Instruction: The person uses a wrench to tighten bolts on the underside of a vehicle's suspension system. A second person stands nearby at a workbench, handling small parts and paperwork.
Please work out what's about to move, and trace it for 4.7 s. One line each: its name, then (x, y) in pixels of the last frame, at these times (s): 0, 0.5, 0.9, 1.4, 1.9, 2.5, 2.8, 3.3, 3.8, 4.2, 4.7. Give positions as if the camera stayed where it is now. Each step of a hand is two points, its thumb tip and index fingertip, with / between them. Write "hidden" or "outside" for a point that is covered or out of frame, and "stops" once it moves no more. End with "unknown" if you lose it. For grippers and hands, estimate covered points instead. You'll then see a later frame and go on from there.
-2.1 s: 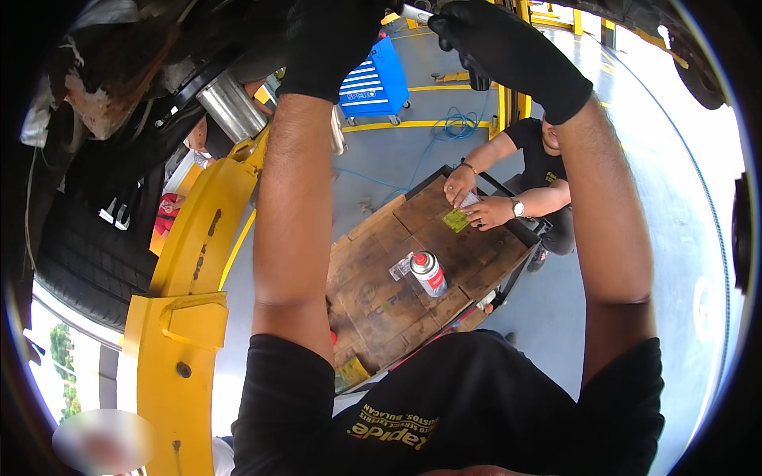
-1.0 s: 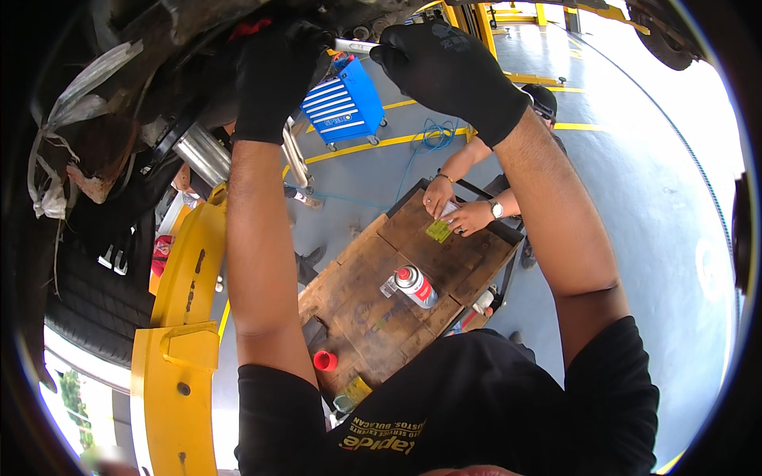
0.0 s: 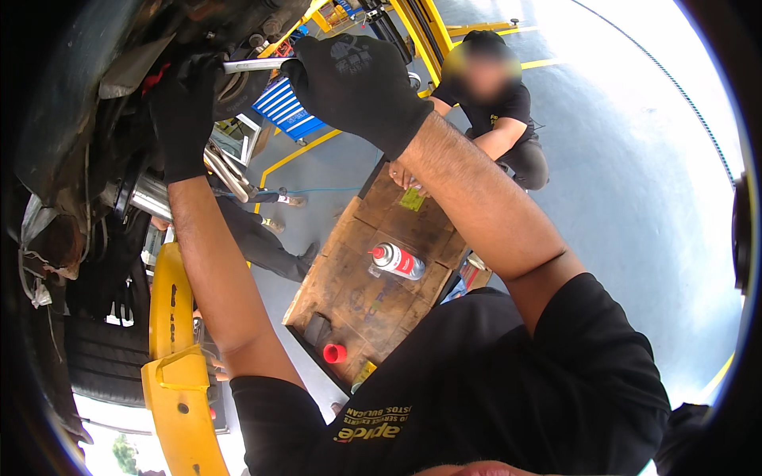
silver offset box wrench: (288, 63) (280, 57) (271, 85) (253, 121) (223, 137) (202, 169) (200, 163) (211, 173) (243, 151) (321, 99) (235, 166)
left hand: (206, 65)/(204, 59) (204, 68)/(199, 59) (198, 78)/(198, 67) (194, 85)/(185, 80) (180, 102)/(176, 87) (135, 158)/(127, 133) (174, 121)/(173, 94) (203, 102)/(193, 91) (192, 115)/(184, 97) (200, 95)/(202, 70) (210, 95)/(199, 85)
right hand: (293, 65)/(308, 57) (299, 59)/(306, 53) (282, 112)/(292, 93) (261, 137)/(258, 117) (227, 160)/(226, 125) (201, 177)/(196, 167) (208, 179)/(203, 170) (228, 206)/(220, 194) (262, 166)/(250, 153) (292, 96)/(274, 81) (240, 177)/(219, 158)

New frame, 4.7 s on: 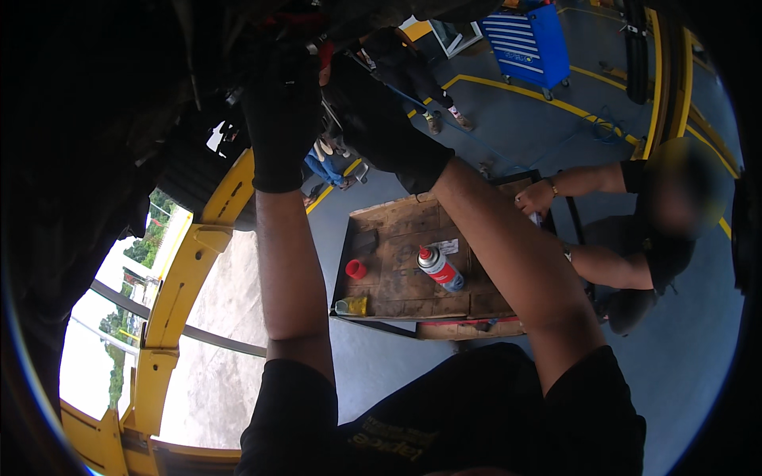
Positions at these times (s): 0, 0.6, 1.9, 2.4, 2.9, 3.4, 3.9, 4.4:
silver offset box wrench: (336, 121) (364, 168) (343, 134) (364, 149) (345, 137) (334, 158) (317, 134) (362, 224)
left hand: (314, 63)/(304, 50) (300, 71)/(303, 41) (301, 74)/(302, 55) (307, 65)/(305, 42) (305, 66)/(300, 47) (299, 57)/(294, 42) (289, 57)/(283, 35) (290, 57)/(288, 29)
right hand: (339, 130)/(320, 111) (350, 146)/(318, 127) (342, 137)/(327, 121) (336, 136)/(327, 116) (334, 127)/(331, 112) (327, 112)/(331, 92) (298, 143)/(304, 118) (369, 247)/(371, 226)

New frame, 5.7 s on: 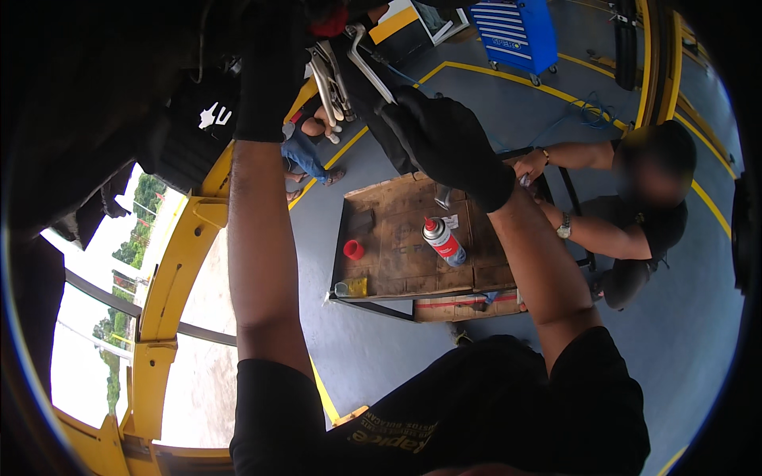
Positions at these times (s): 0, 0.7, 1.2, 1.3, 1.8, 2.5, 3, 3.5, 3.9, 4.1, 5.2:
silver offset box wrench: (395, 105) (386, 104) (381, 100) (382, 96) (378, 103) (373, 111) (346, 85) (361, 102) (351, 94) (349, 92) (379, 93)
left hand: (301, 37)/(304, 23) (348, 28)/(341, 11) (331, 16)/(343, 27) (330, 11)/(345, 24) (343, 34)/(335, 14) (350, 40)/(338, 23) (341, 23)/(333, 13) (318, 18)/(320, 1) (336, 16)/outside (342, 15)/outside (331, 10)/(347, 14)
right hand: (408, 131)/(393, 103) (375, 90)/(362, 58) (515, 207)/(510, 186) (517, 233)/(511, 214) (503, 214)/(490, 194) (494, 237)/(486, 223) (515, 256)/(507, 252) (507, 262)/(500, 259) (507, 271)/(502, 265) (502, 273)/(497, 268) (505, 279)/(498, 270)

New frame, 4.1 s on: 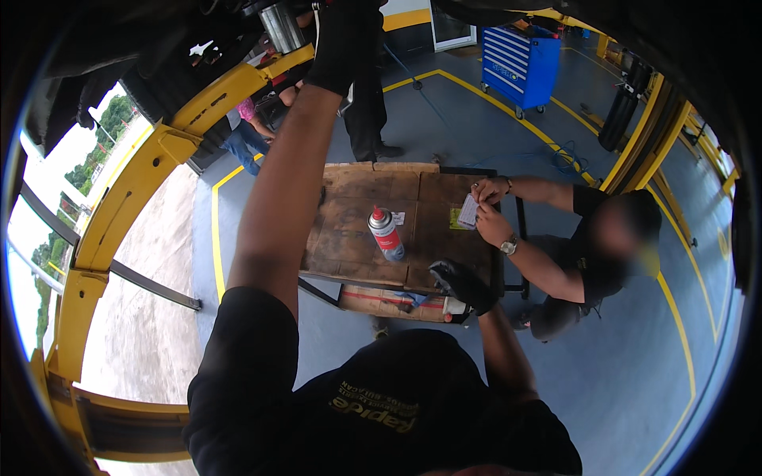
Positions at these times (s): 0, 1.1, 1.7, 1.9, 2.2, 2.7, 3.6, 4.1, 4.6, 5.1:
silver offset box wrench: (345, 65) (373, 75) (370, 71) (368, 70) (355, 72) (345, 63) (387, 82) (365, 80) (340, 79) (339, 63)
left hand: outside outside outside (367, 8)/outside (365, 22)/(362, 0) (362, 5)/outside (373, 26)/(372, 12) (344, 8)/outside (350, 6)/(354, 12) (352, 10)/outside

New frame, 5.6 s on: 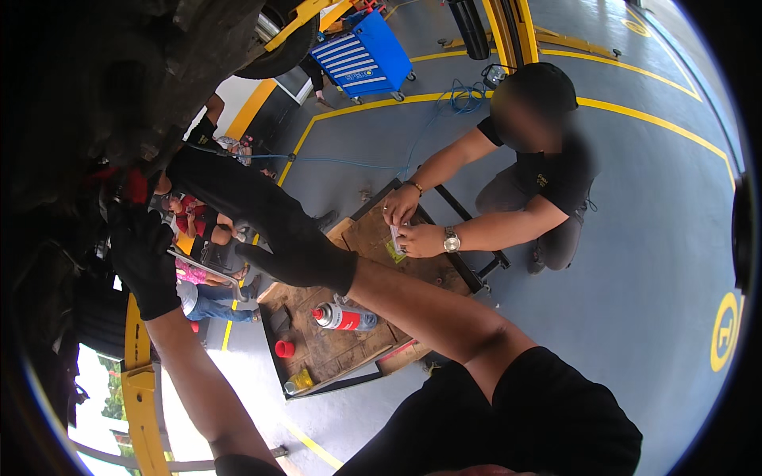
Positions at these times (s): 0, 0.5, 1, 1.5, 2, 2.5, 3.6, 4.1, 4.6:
silver offset box wrench: (181, 257) (182, 285) (175, 241) (177, 262) (191, 246) (169, 240) (191, 257) (166, 246) (196, 270)
left hand: (121, 211)/(129, 199) (124, 226)/(133, 222) (149, 203)/(135, 190) (155, 214)/(141, 207) (147, 208)/(139, 195) (143, 206)/(132, 192) (151, 214)/(138, 200) (142, 218)/(131, 200) (147, 217)/(149, 211)
right hand: (244, 252)/(242, 221) (186, 290)/(175, 269) (186, 266)/(187, 252) (196, 258)/(170, 248) (198, 254)/(175, 244) (195, 263)/(175, 252) (203, 288)/(191, 277) (175, 269)/(166, 263) (216, 285)/(195, 283)

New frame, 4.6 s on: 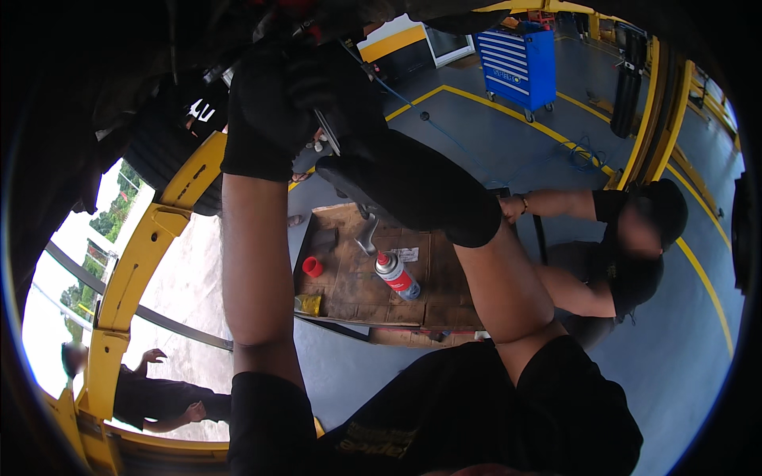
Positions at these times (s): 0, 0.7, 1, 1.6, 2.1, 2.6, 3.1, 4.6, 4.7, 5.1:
silver offset box wrench: (332, 143) (302, 97) (327, 139) (298, 103) (318, 141) (298, 102) (313, 126) (315, 126) (310, 100) (335, 138)
left hand: (314, 60)/(315, 56) (301, 61)/(297, 28) (303, 74)/(306, 46) (294, 66)/(296, 39) (297, 67)/(303, 38) (279, 66)/(287, 38) (300, 64)/(306, 44) (291, 69)/(297, 46) (299, 49)/(297, 21) (294, 63)/(299, 44)
right hand: (342, 171)/(324, 154) (301, 110)/(296, 100) (339, 176)/(310, 155) (307, 120)/(298, 108) (330, 168)/(309, 149) (301, 129)/(291, 115) (313, 168)/(306, 156) (318, 154)/(311, 143) (312, 128)/(307, 117) (346, 173)/(332, 163)

